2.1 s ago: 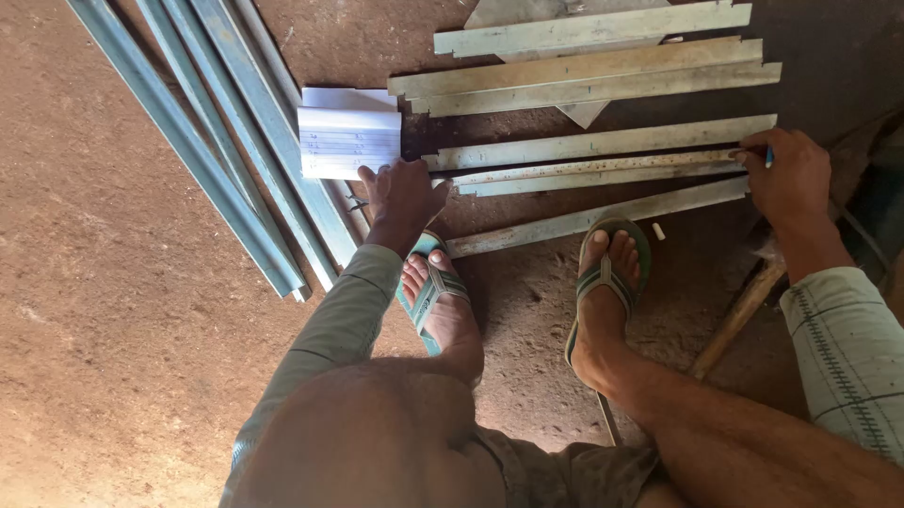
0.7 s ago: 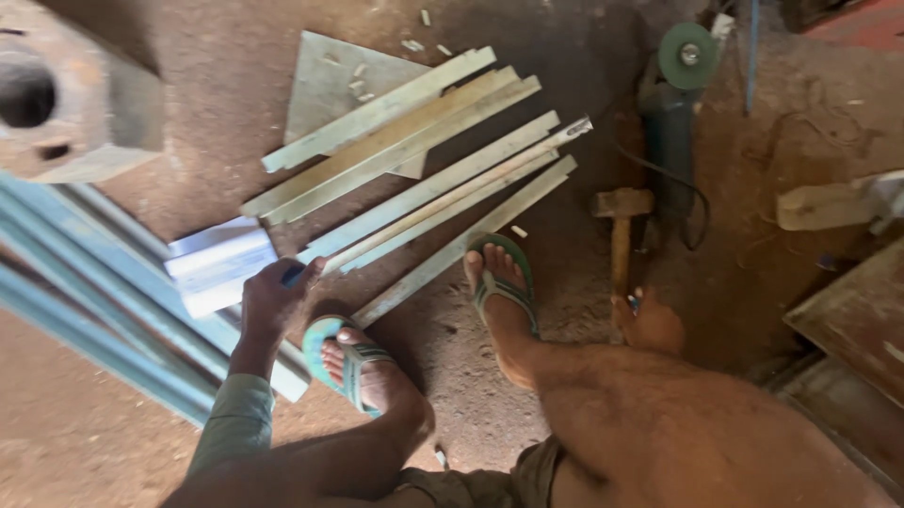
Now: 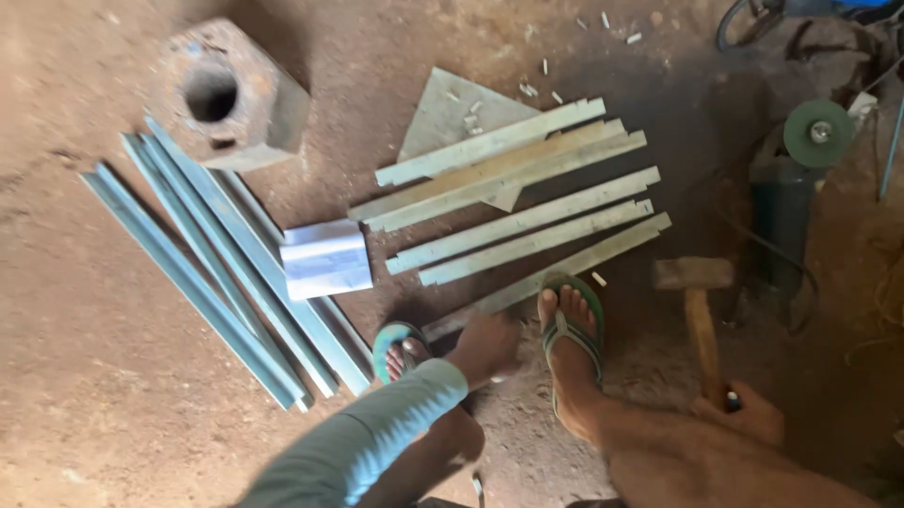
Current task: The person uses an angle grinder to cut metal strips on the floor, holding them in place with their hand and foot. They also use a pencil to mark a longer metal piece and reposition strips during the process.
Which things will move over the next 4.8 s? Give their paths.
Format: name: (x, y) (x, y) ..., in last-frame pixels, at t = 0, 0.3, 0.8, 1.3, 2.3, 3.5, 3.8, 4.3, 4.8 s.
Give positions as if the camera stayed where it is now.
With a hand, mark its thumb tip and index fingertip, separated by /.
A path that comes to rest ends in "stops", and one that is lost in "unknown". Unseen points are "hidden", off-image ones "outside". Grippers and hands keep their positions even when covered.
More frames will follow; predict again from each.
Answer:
wooden-handled hammer: (699, 313) (664, 314) (608, 308) (530, 181) (550, 191) stops
angle grinder with green disc: (785, 205) (785, 205) (785, 205) (785, 205) (793, 208) (780, 222) (791, 172) (764, 133) (736, 134)
notched metal strip: (523, 220) (521, 217) (513, 226) (488, 212) (490, 215) (490, 215) (490, 215) (501, 217) (498, 214)
blue pencil: (732, 399) (714, 406) (662, 371) (594, 220) hidden hidden (677, 329) stops
left hand: (525, 354)/(515, 327) (508, 255)/(511, 238) (504, 255)/(486, 237) (478, 230)/(473, 221) (742, 308)/(716, 256) (797, 319)/(771, 278) (694, 259)/(655, 216) (533, 200)/(530, 191) (536, 201)/(531, 183)
right hand: (665, 410)/(678, 401) (682, 411)/(687, 394) (644, 371)/(652, 350) (570, 232)/(595, 206) (759, 212)/(782, 197) (753, 233)/(750, 226) (763, 197)/(780, 170) (749, 162)/(782, 88) (728, 163)/(762, 102)

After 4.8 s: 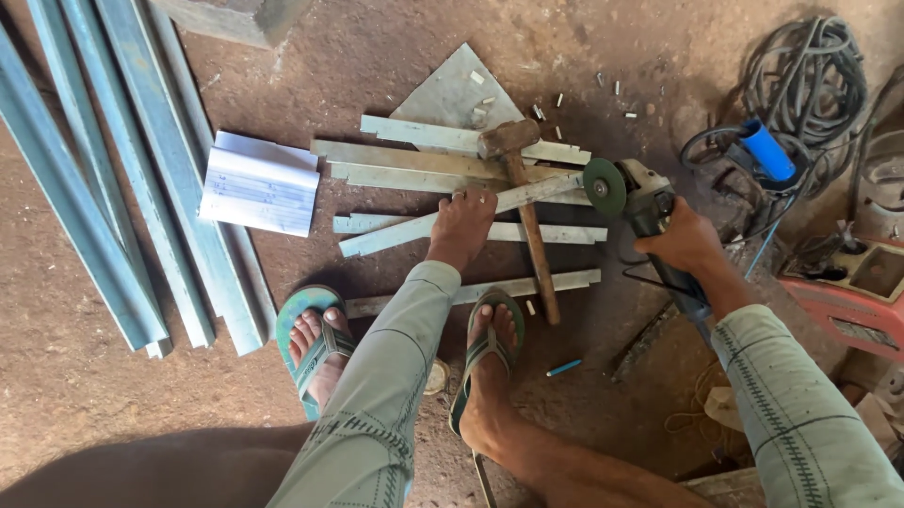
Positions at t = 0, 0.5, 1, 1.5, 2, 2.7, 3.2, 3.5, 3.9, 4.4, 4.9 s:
angle grinder with green disc: (654, 226) (652, 228) (648, 235) (646, 234) (645, 233) (638, 229) (643, 229) (640, 223) (636, 222) (634, 224) (636, 230)
notched metal strip: (463, 214) (461, 221) (459, 223) (457, 224) (456, 226) stops
right hand: (639, 246)/(670, 210) (638, 249)/(671, 212) (632, 255)/(666, 221) (630, 257)/(664, 223) (627, 254)/(660, 221) (625, 251)/(650, 214) (631, 249)/(654, 214) (621, 249)/(643, 210) (621, 248)/(652, 210) stops

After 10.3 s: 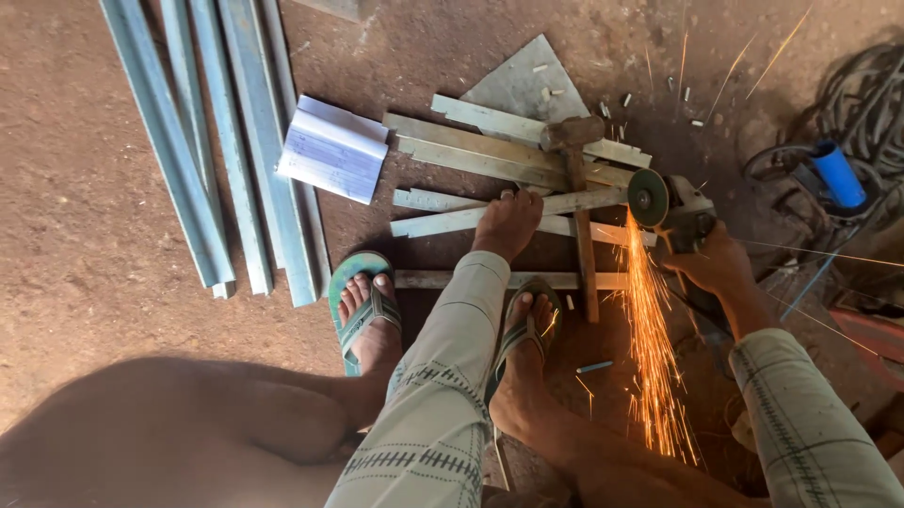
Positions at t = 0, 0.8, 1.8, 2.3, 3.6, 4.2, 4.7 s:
right hand: (663, 263)/(713, 225) (664, 266)/(698, 228) (662, 262)/(698, 230) (663, 266)/(704, 236) (659, 273)/(699, 245) (658, 258)/(701, 227) (659, 262)/(702, 229)

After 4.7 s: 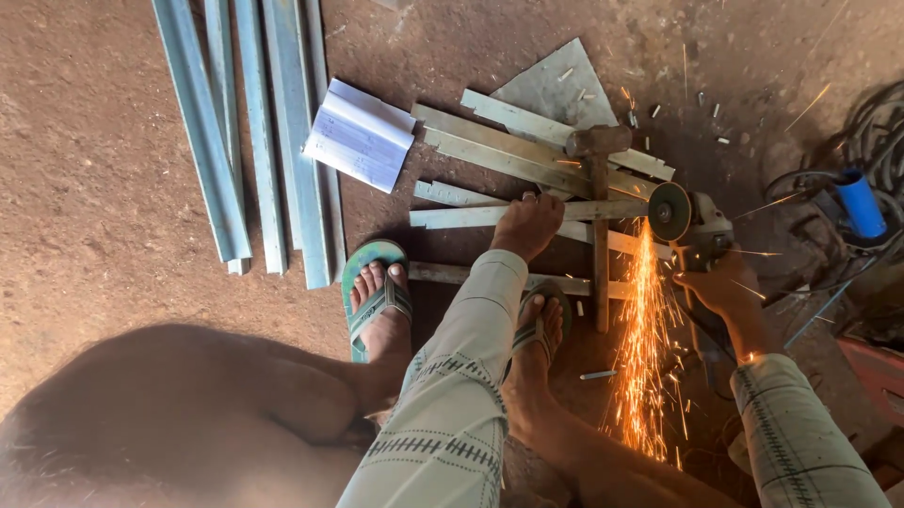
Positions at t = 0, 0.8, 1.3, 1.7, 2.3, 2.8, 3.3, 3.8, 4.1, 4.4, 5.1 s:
angle grinder with green disc: (706, 255) (705, 257) (702, 257) (699, 256) (701, 258) (698, 260) (715, 265) (732, 278) (739, 313) (750, 329) (737, 325)
notched metal strip: (530, 214) (530, 213) (528, 213) (527, 214) (527, 214) (528, 212) (530, 198) (557, 200) stops
left hand: (547, 220)/(548, 206) (547, 217)/(547, 205) (545, 217)/(545, 204) (545, 216)/(545, 203) (546, 217)/(546, 206) (546, 217)/(545, 204) (545, 200)/(547, 189) (638, 301)/(607, 283) (718, 378)/(685, 382) (702, 397)/(663, 384) (532, 266)/(525, 234)
right hand: (675, 277)/(721, 247) (673, 280)/(722, 249) (671, 279)/(701, 246) (670, 276)/(706, 248) (670, 281)/(696, 248) (669, 274)/(709, 251) (679, 276)/(703, 255) (696, 278)/(710, 272) (726, 296)/(708, 294) (766, 332)/(725, 308) (693, 321)/(711, 323)

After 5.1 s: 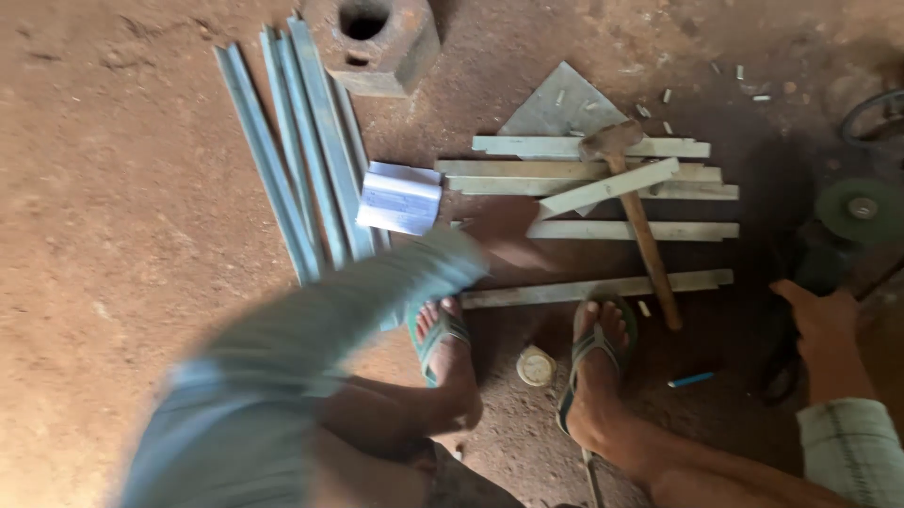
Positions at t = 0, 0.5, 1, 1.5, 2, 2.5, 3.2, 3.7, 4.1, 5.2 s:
angle grinder with green disc: (816, 271) (804, 271) (791, 271) (791, 271) (791, 271) (791, 271) (791, 271) (791, 271) (791, 271) hidden
notched metal strip: (568, 200) (568, 200) (568, 200) (568, 200) (568, 200) (568, 200) (551, 193) (398, 165) (370, 163) (380, 131)
long blue-grey metal channel: (270, 176) (270, 176) (259, 151) (262, 71) (343, 27) (377, 18) (392, 5) stops
blue pencil: (691, 380) (691, 380) (691, 380) (691, 380) (668, 376) (676, 378) (675, 364) (718, 243) (542, 142) (385, 48)
left hand: (546, 256)/(538, 230) (303, 208)/(276, 204) (303, 191)/(291, 202) (295, 125)/(271, 107) (344, 55)/(322, 24) (355, 55)/(337, 23) (528, 210)/(534, 192) (417, 171)/(411, 170) (388, 167)/(389, 181) (379, 150)/(403, 176)
right hand: (777, 282)/(811, 281) (768, 289)/(804, 289) (749, 321)/(801, 317) (680, 347)/(712, 327) (676, 341)/(684, 326) (668, 373)/(671, 388) (666, 359)/(668, 369) (704, 258)/(710, 249) (528, 158)/(520, 119) (374, 35)/(370, 31)

